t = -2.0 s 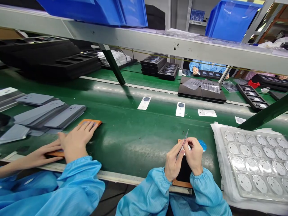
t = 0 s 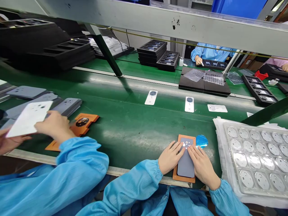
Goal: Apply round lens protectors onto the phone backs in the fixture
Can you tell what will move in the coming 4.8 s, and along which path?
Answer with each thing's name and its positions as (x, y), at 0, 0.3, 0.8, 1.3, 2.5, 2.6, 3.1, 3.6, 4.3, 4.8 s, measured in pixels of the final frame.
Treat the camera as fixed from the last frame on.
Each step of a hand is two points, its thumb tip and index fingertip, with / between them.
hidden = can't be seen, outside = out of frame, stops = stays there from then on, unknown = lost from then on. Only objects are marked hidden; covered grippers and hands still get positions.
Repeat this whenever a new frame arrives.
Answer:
white phone back: (186, 158) (186, 157) (205, 149) (192, 116) (193, 104) stops
white phone back: (189, 104) (189, 104) (189, 104) (189, 104) (203, 103) (203, 115) (181, 139) (172, 135) (156, 135) (160, 135)
round white lens protector: hidden hidden hidden hidden hidden hidden (269, 136) (268, 135) (187, 144) (186, 146)
left hand: (180, 156)/(185, 150) (179, 159)/(185, 151) (189, 150)/(189, 148) (177, 127)/(175, 122) (174, 125)/(172, 117) (178, 127)/(176, 117) (180, 142)/(177, 141) (173, 135)/(170, 134) (160, 133)/(161, 128) (170, 137)/(169, 138)
right hand: (195, 160)/(188, 149) (195, 162)/(188, 150) (206, 150)/(204, 147) (184, 118)/(185, 115) (206, 105)/(206, 106) (202, 116)/(202, 117) (268, 137)/(266, 137) (271, 136)/(274, 132) (190, 150)/(185, 145) (186, 150)/(183, 148)

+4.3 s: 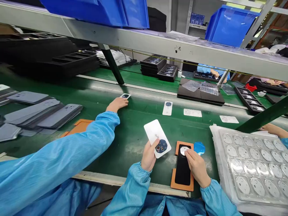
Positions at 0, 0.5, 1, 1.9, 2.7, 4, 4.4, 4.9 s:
white phone back: (158, 139) (162, 138) (174, 147) (179, 145) (186, 160) (186, 165) (195, 162) (198, 147)
round white lens protector: (184, 151) (184, 151) (184, 153) (184, 153) hidden hidden hidden (190, 150)
round blue film: hidden hidden hidden (186, 139) (199, 149) stops
left hand: (159, 139)/(160, 135) (169, 142)/(168, 144) (176, 149)/(180, 144) (178, 148)/(179, 143) (180, 162)/(185, 157) (177, 169)/(183, 159) (182, 160)/(185, 149) (193, 155)/(190, 145)
right hand: (188, 156)/(183, 152) (184, 156)/(181, 154) (183, 146)/(182, 146) (188, 144)/(187, 145) (195, 163)/(187, 156) (193, 171)/(186, 157) (196, 161)/(192, 155) (194, 152)/(197, 148)

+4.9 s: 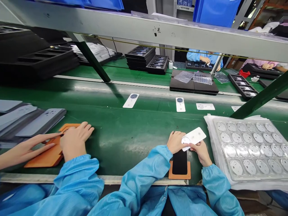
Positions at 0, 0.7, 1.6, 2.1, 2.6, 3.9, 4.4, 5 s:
white phone back: (193, 139) (193, 140) (211, 157) (178, 128) (178, 125) (184, 105) stops
white phone back: (180, 104) (180, 104) (180, 104) (180, 104) (180, 104) (180, 139) (167, 135) (154, 132)
round white lens protector: (186, 142) (186, 142) (183, 142) (179, 142) (177, 137) (183, 109) stops
round white lens protector: hidden hidden hidden hidden hidden hidden (261, 139) (244, 134)
left hand: (189, 146)/(186, 137) (189, 147)/(186, 135) (198, 158)/(202, 159) (185, 145)/(186, 142) (181, 140)/(180, 136) (177, 136)/(178, 135) unknown
right hand: (189, 144)/(193, 140) (190, 143)/(194, 140) (203, 152)/(204, 150) (185, 150)/(186, 143) (181, 134)/(183, 137) (189, 135)/(188, 135) (259, 142)/(258, 138) (246, 138)/(241, 133)

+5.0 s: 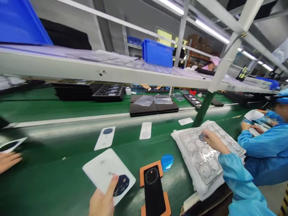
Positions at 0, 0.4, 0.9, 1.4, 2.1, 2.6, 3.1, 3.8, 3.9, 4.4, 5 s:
white phone back: (109, 176) (99, 182) (96, 183) (121, 180) (130, 175) (120, 172) (146, 184) (149, 188) (149, 186) (149, 187) (164, 157)
round white lens protector: (202, 137) (151, 175) (149, 176) (148, 176) (148, 176) (148, 176) hidden hidden hidden hidden (161, 165)
left hand: (120, 170)/(119, 169) (111, 178)/(115, 174) (123, 177)/(124, 176) (135, 178)/(142, 168) (143, 179)/(146, 166) (128, 173)/(132, 166) (148, 191)/(155, 179) (148, 199)/(152, 182) (148, 201)/(152, 184) (147, 204)/(152, 185) (160, 170)/(158, 161)
right hand: (204, 140)/(201, 137) (156, 180)/(150, 178) (152, 180)/(147, 179) (145, 169)/(144, 171) (148, 167)/(145, 169) (174, 156)/(175, 161) (163, 183)/(155, 179) (164, 186)/(155, 176) (165, 189)/(156, 178) (167, 194)/(156, 180) (168, 156)/(169, 153)

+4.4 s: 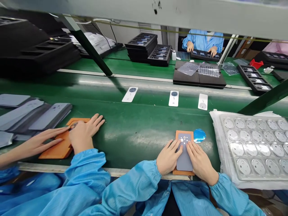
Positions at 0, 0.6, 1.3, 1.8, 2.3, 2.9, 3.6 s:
white phone back: (184, 152) (199, 131) (199, 133) (196, 132) (196, 132) (201, 134) (215, 142)
round white lens protector: hidden (194, 137) (194, 137) (191, 136) (192, 136) (199, 147) hidden
left hand: (177, 157)/(183, 147) (191, 140)/(190, 132) (192, 140)/(189, 133) (192, 142)/(188, 131) (192, 142)/(190, 129) (198, 141)/(197, 135) (201, 154)/(198, 154)
right hand: (193, 160)/(187, 145) (202, 132)/(202, 130) (198, 137)/(200, 131) (193, 138)/(197, 132) (194, 137)/(198, 132) (205, 147)/(206, 138) (201, 149)/(203, 145)

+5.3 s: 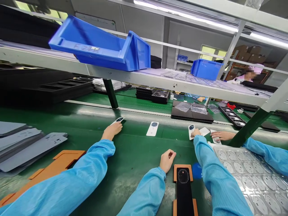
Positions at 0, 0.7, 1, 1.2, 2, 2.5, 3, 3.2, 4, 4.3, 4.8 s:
white phone back: (192, 132) (174, 158) (171, 159) (168, 156) (158, 159) (162, 157) (178, 163) (180, 163) (187, 162) (187, 163) (171, 159)
round white lens protector: hidden hidden (271, 180) (272, 180) (188, 167) (184, 173) (187, 172) stops
left hand: (175, 152)/(174, 156) (173, 162)/(170, 161) (172, 161)/(169, 160) (169, 158)/(166, 155) (160, 162)/(157, 158) (166, 164)/(165, 165) (178, 167)/(181, 162) (180, 167)/(182, 163) (186, 173)/(186, 162) (186, 174)/(187, 162) (170, 162)/(170, 159)
right hand: (190, 132)/(193, 131) (257, 162)/(256, 163) (273, 187)/(269, 178) (272, 184)/(268, 173) (192, 170)/(188, 168) (188, 181)/(185, 181) (185, 165)/(183, 167) (186, 166)/(184, 167) (188, 164)/(185, 165) (188, 164)/(186, 166) (204, 168)/(206, 174)

